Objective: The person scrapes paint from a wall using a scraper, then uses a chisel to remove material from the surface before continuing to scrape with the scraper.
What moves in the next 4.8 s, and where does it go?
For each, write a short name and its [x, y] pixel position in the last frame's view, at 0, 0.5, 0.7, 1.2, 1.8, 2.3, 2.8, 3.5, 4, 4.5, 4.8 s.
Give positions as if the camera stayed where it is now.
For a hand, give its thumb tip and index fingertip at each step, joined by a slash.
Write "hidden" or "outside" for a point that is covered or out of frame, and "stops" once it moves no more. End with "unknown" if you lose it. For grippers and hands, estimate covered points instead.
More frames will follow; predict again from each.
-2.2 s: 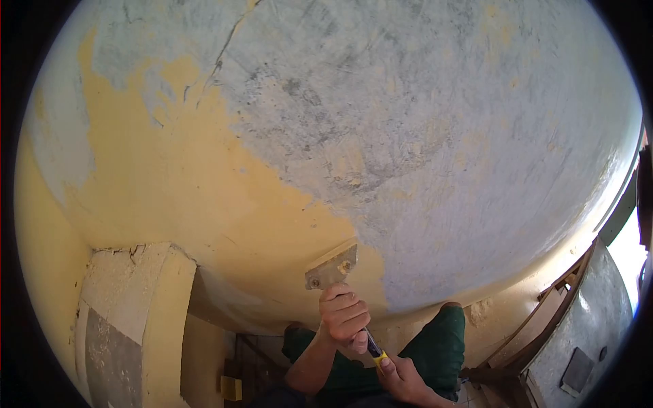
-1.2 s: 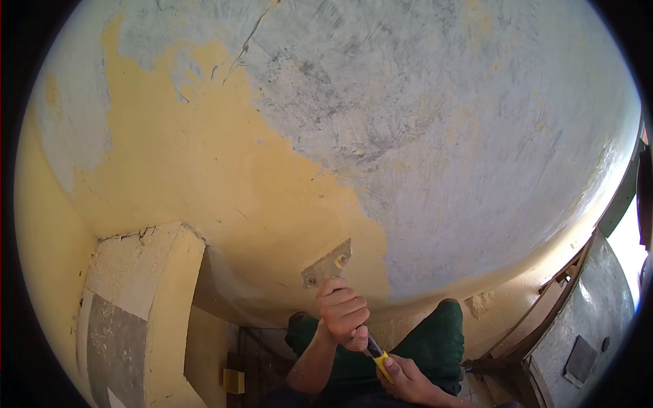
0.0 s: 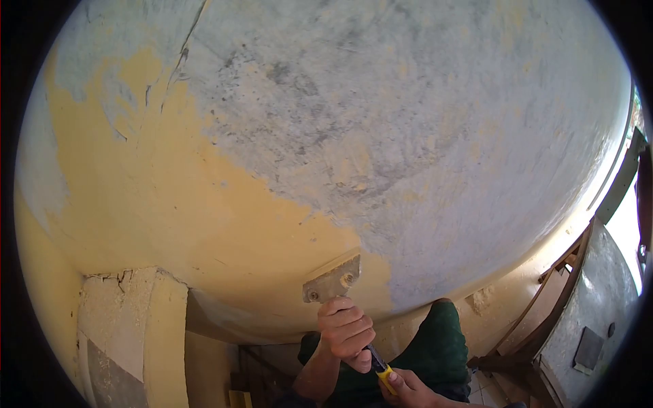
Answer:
paint scraper with black and yellow handle: [357, 335] [354, 333] [344, 331] [363, 347] [353, 334] [367, 350] [355, 333] [361, 346] [352, 323] [358, 343] [350, 331]
left hand: [374, 347]/[363, 334] [373, 349]/[357, 331] [369, 352]/[348, 330] [383, 358]/[367, 344] [375, 345]/[355, 330] [389, 357]/[371, 344] [376, 343]/[358, 330] [386, 353]/[366, 342] [375, 334]/[355, 324] [378, 351]/[362, 338] [370, 344]/[351, 331]
right hand: [390, 373]/[387, 389] [382, 374]/[377, 396] [386, 368]/[380, 390] [396, 380]/[391, 397] [387, 371]/[383, 392] [402, 379]/[399, 399] [393, 367]/[388, 391] [400, 378]/[394, 397] [393, 363]/[387, 386] [399, 379]/[394, 398] [390, 369]/[389, 392]

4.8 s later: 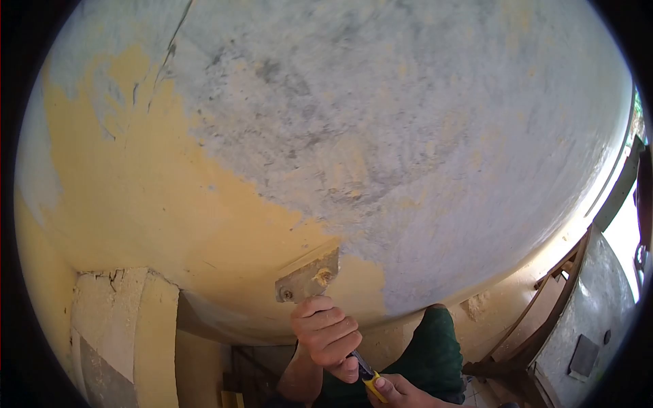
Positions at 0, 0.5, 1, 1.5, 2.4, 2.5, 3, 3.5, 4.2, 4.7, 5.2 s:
paint scraper with black and yellow handle: [341, 339] [341, 354] [344, 341] [332, 349] [333, 321] [342, 330] [358, 330] [362, 358] [408, 375] [407, 369] [382, 371]
left hand: [361, 353]/[342, 339] [363, 367]/[345, 352] [360, 353]/[349, 338] [362, 375]/[334, 354] [371, 338]/[347, 325] [381, 347]/[351, 335] [385, 337]/[363, 331] [393, 368]/[369, 359] [363, 370]/[368, 362] [347, 365]/[350, 362] [387, 368]/[382, 362]
right hand: [381, 378]/[380, 400] [383, 390]/outside [377, 382]/[375, 405] [381, 393]/outside [395, 360]/[389, 383] [397, 369]/[390, 390] [408, 362]/[397, 382] [394, 393]/[391, 402] [415, 385]/[416, 391] [415, 381]/[414, 388] [398, 385]/[389, 397]

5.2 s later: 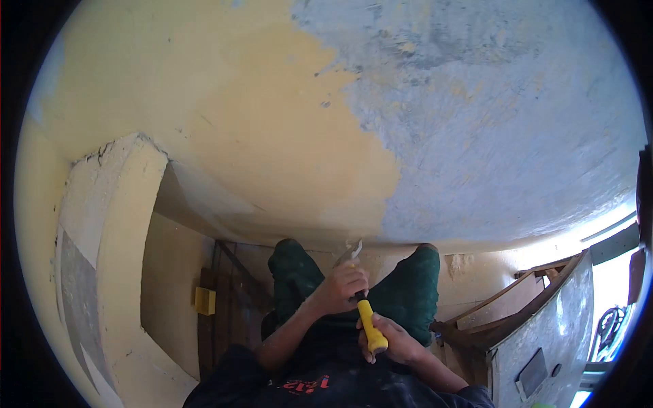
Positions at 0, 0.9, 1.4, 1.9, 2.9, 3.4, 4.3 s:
paint scraper with black and yellow handle: [361, 296] [312, 293] [309, 284] [311, 264] [312, 254] [340, 319] [376, 302]
left hand: [366, 295]/[363, 286] [258, 383]/[263, 357] outside outside/[226, 399] outside/[229, 382] [301, 396]/[315, 366] [386, 313]/[388, 288]
right hand: [373, 317]/[360, 327] [294, 275]/[311, 270] [275, 235]/[313, 248] [285, 211]/[304, 228] [294, 201]/[316, 219] [347, 296]/[361, 285] [385, 324]/[370, 312]

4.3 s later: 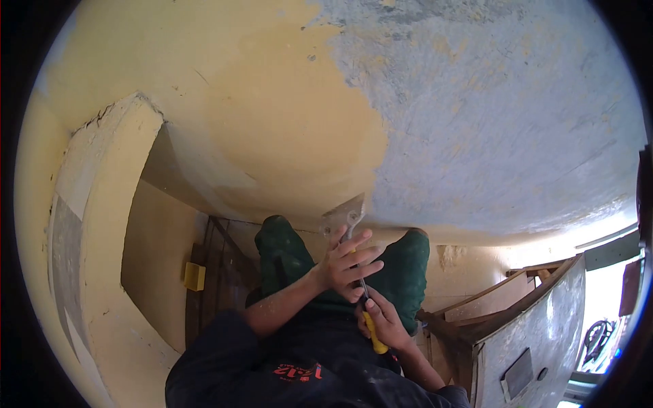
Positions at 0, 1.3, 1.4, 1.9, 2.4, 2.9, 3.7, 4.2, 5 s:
paint scraper with black and yellow handle: [359, 277] [365, 243] [363, 242] [358, 243] [364, 245] [364, 229] [362, 248] [360, 218] [358, 238]
left hand: [369, 289]/[373, 262] [378, 244]/[363, 235] [377, 245]/[362, 235] [369, 271]/[358, 246] [376, 260]/[366, 241] [375, 243]/[365, 226] [374, 261]/[366, 245] [379, 237]/[365, 216] [376, 251]/[364, 235]
right hand: [368, 301]/[354, 289] [368, 277]/[368, 285] [366, 278]/[364, 288] [367, 280]/[368, 284] [368, 280]/[363, 290] [367, 268]/[361, 276] [365, 286]/[361, 295] [365, 264]/[360, 270] [366, 279]/[358, 288]

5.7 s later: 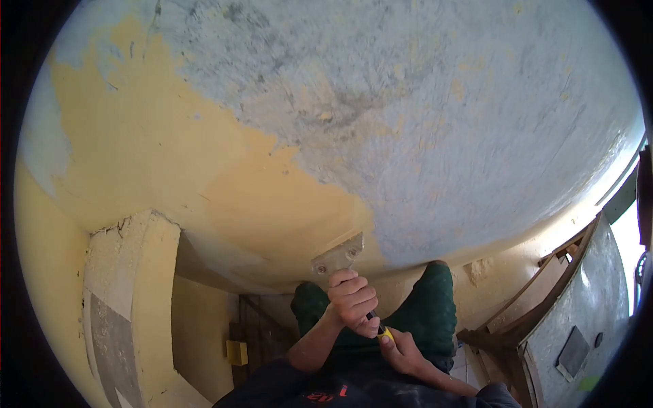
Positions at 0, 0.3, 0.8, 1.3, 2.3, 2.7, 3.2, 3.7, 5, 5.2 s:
paint scraper with black and yellow handle: [363, 305] [370, 295] [342, 261] [356, 314] [366, 286] [363, 296] [359, 280] [360, 285] stops
left hand: [382, 314]/[367, 303] [386, 307]/[373, 295] [361, 277]/[347, 261] [374, 321]/[361, 313] [378, 290]/[364, 280] [382, 308]/[370, 295] [377, 290]/[363, 278] [377, 297]/[364, 285] [367, 300]/[355, 289] [367, 304]/[355, 293]
right hand: [380, 338]/[377, 339] [388, 330]/[385, 337] [374, 300]/[376, 303] [376, 346]/[376, 349] [382, 318]/[382, 326] [381, 331]/[382, 334] [378, 317]/[378, 324] [376, 323]/[375, 328] [370, 326]/[370, 336] [371, 326]/[371, 335]

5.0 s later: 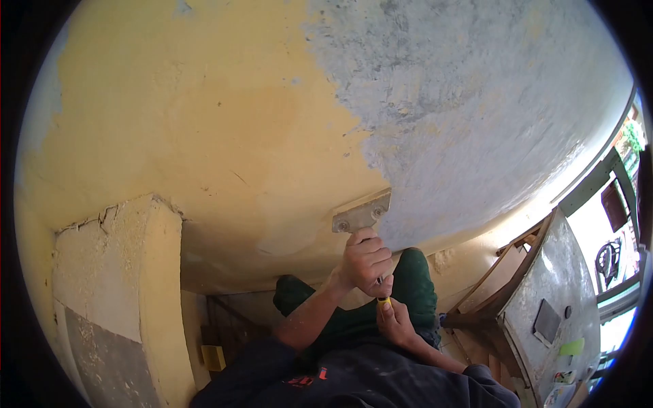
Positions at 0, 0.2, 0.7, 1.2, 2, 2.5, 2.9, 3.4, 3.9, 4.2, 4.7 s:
paint scraper with black and yellow handle: [375, 265] [375, 267] [372, 264] [371, 269] [369, 272] [372, 266] [372, 248] [372, 268] [372, 254] [364, 249] [374, 267]
left hand: [392, 274]/[378, 267] [394, 277]/[379, 270] [392, 272]/[376, 264] [397, 274]/[379, 268] [392, 276]/[379, 270] [397, 270]/[384, 263] [404, 250]/[383, 245] [401, 273]/[385, 267] [403, 258]/[382, 252] [402, 259]/[378, 248] [402, 270]/[385, 263]
right hand: [384, 303]/[379, 314] [384, 303]/[380, 314] [383, 298]/[380, 312] [384, 302]/[381, 313] [385, 304]/[382, 314] [389, 299]/[384, 308] [393, 283]/[389, 292] [392, 303]/[388, 308] [392, 289]/[391, 299] [391, 287]/[388, 295] [394, 300]/[392, 309]

